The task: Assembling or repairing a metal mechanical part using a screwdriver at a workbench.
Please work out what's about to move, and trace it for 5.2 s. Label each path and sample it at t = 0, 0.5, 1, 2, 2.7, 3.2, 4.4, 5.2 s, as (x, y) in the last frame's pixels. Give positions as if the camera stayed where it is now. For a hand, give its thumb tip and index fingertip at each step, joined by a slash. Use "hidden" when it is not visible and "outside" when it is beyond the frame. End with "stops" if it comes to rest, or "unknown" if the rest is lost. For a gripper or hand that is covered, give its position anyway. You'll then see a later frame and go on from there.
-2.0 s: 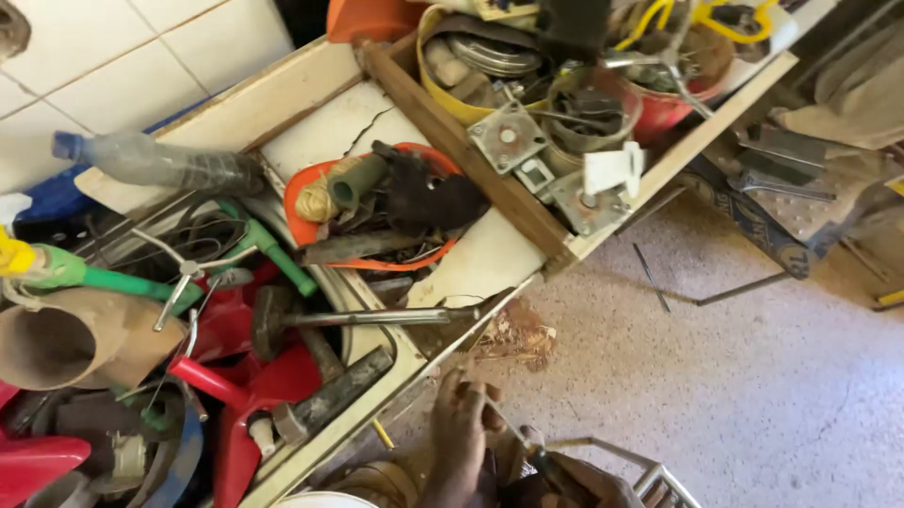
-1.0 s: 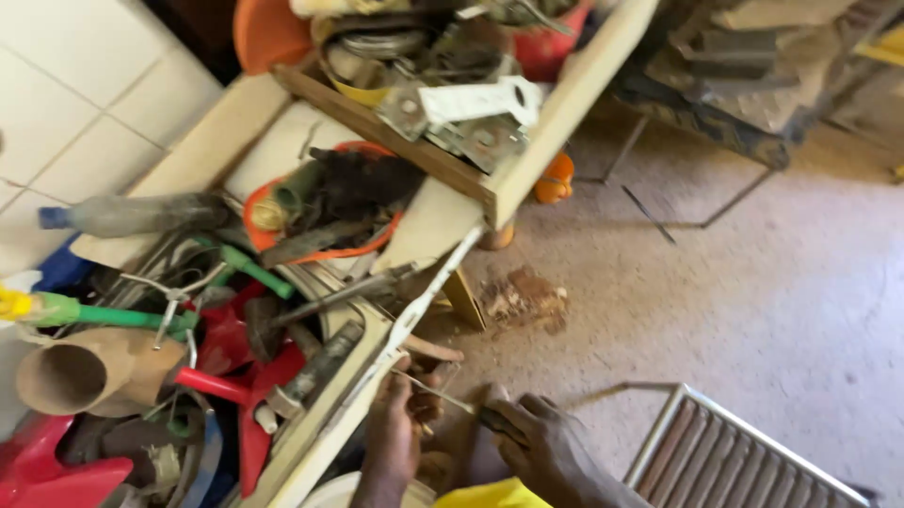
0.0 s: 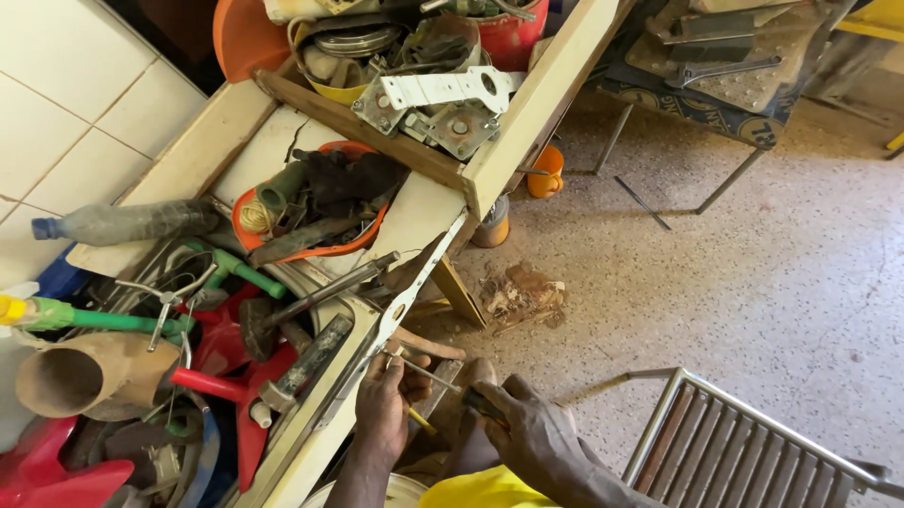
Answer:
dark-handled screwdriver: (463, 394) (460, 392) (455, 404) (449, 408) (455, 404) (452, 405) stops
left hand: (396, 357)/(407, 346) (395, 358)/(405, 347) (410, 362)/(432, 360) (423, 376)/(442, 383) (424, 373)/(448, 371) (394, 354)/(397, 346) (396, 353)/(401, 340) (386, 355)/(390, 340)
right hand: (483, 424)/(472, 390) (484, 428)/(473, 381) (487, 404)/(470, 437) (490, 415)/(473, 445) (470, 443)/(481, 400) (469, 444)/(474, 399) (470, 432)/(477, 420) (475, 403)/(462, 441)

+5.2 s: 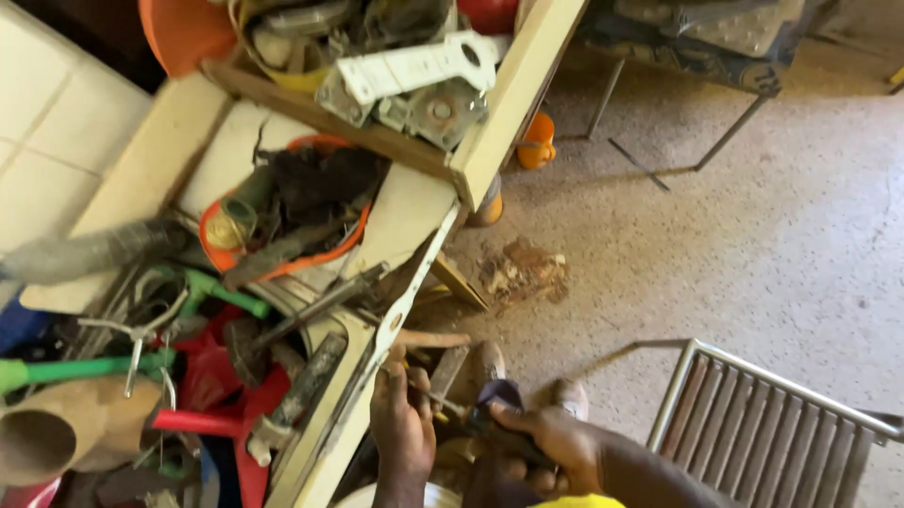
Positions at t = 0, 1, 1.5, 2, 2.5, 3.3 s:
left hand: (388, 361)/(391, 342) (397, 360)/(395, 340) (402, 361)/(387, 350) (394, 367)/(389, 346) (393, 368)/(388, 347) (396, 373)/(412, 362)
right hand: (490, 403)/(481, 445) (489, 445)/(481, 408) (486, 445)/(483, 399) (477, 427)/(483, 437) (477, 435)/(477, 409) (487, 456)/(488, 407)

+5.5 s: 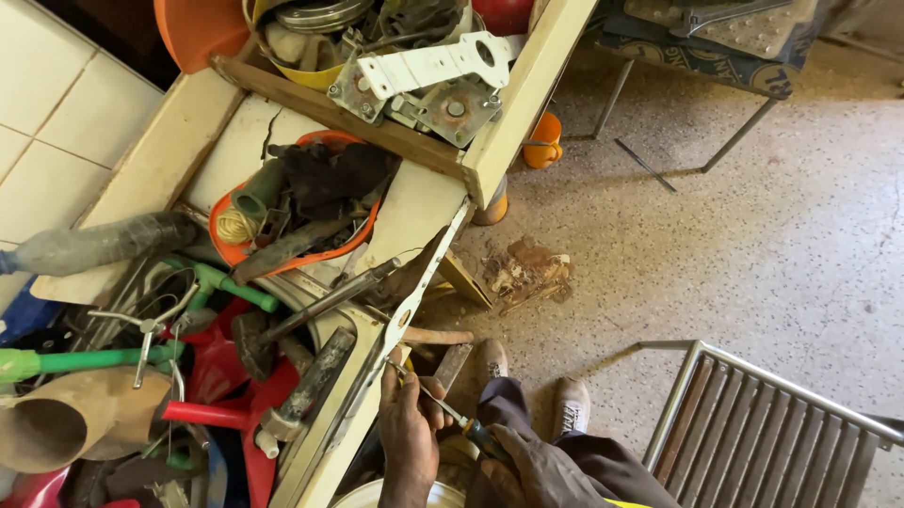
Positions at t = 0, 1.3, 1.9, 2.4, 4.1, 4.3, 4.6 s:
left hand: (410, 371)/(398, 345) (411, 368)/(401, 343) (420, 381)/(446, 369) (418, 378)/(446, 386) (423, 384)/(449, 391) stops
right hand: (488, 464)/(488, 438) (490, 457)/(488, 435) (486, 443)/(497, 416) (489, 453)/(497, 419) (482, 451)/(493, 434) (480, 450)/(492, 431) (476, 429)/(482, 443)

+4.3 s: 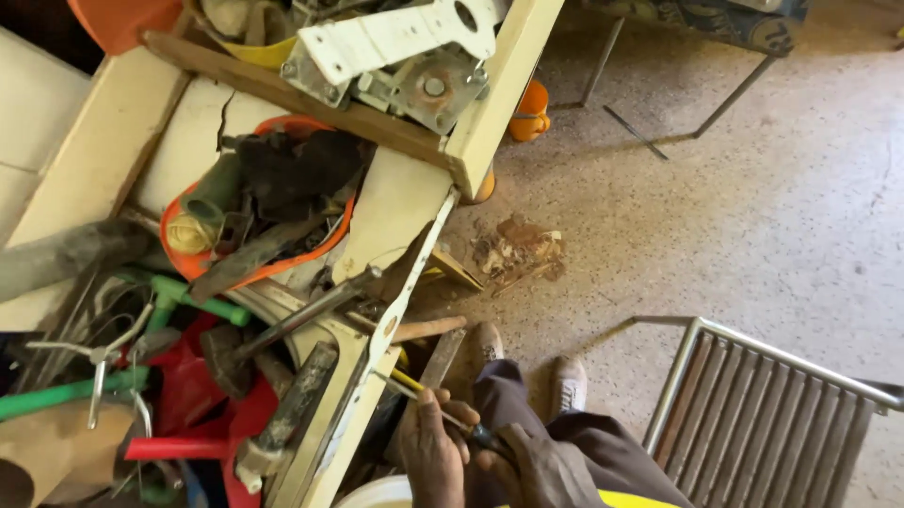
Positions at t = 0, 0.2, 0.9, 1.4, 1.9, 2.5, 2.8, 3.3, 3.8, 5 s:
dark-handled screwdriver: (472, 432) (472, 448) (470, 456) (467, 424) (473, 423) (473, 423) (475, 423) (477, 421) (475, 427) (469, 434)
left hand: (422, 392)/(448, 397) (425, 398)/(452, 403) (420, 402)/(443, 399) (418, 389)/(443, 398) (426, 383)/(446, 380) (424, 381)/(443, 380) (401, 368)/(413, 360) (401, 377)/(408, 357) (400, 378)/(403, 356) (431, 400)/(456, 407)
right hand: (488, 462)/(500, 439) (483, 441)/(490, 453) (498, 450)/(502, 426) (496, 452)/(500, 437) (496, 466)/(503, 435) (509, 449)/(511, 442) (499, 459)/(498, 425) (502, 460)/(499, 417) (498, 460)/(497, 418) (492, 458)/(495, 436)

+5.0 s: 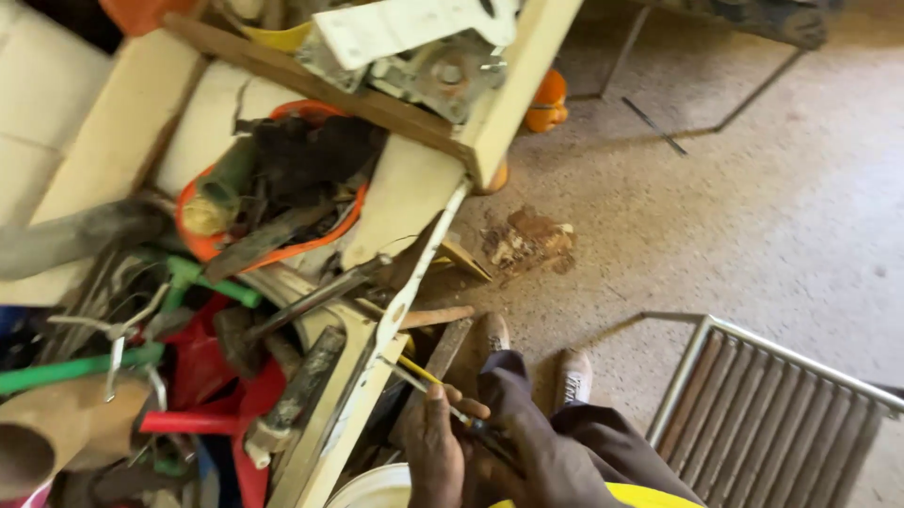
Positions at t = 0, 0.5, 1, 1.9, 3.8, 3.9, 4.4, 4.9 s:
dark-handled screwdriver: (472, 425) (460, 447) (475, 421) (477, 421) hidden (476, 429) (477, 425) (478, 418)
left hand: (434, 389)/(458, 397) (427, 399)/(451, 408) (406, 358)/(419, 349) (409, 364)/(413, 345) (410, 381)/(424, 362) (413, 384)/(411, 358) (416, 377)/(400, 354) (415, 377)/(402, 351)
right hand: (494, 449)/(497, 427) (498, 439)/(505, 448) (501, 459)/(502, 428) (503, 456)/(508, 441) unknown

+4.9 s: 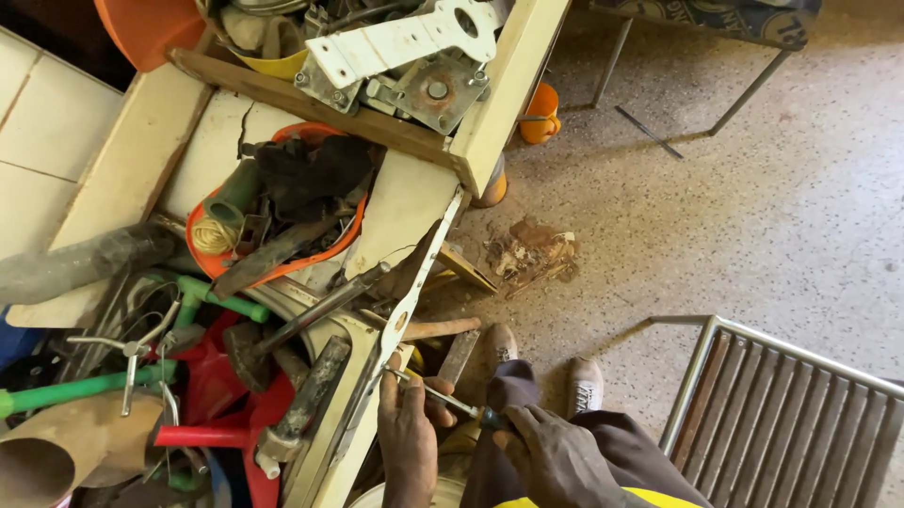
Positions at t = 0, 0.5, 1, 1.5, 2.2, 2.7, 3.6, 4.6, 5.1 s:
dark-handled screwdriver: (477, 413) (477, 433) (475, 419) (486, 427) (483, 422) (483, 414) (486, 411) (479, 413) (483, 427)
right hand: (500, 436)/(508, 416) (497, 442)/(506, 464) (495, 455)/(507, 426) (501, 455)/(511, 428) (503, 458)/(508, 431) (503, 445)/(502, 421) (504, 443)/(507, 413) (498, 438)/(508, 419) (503, 451)/(519, 433)

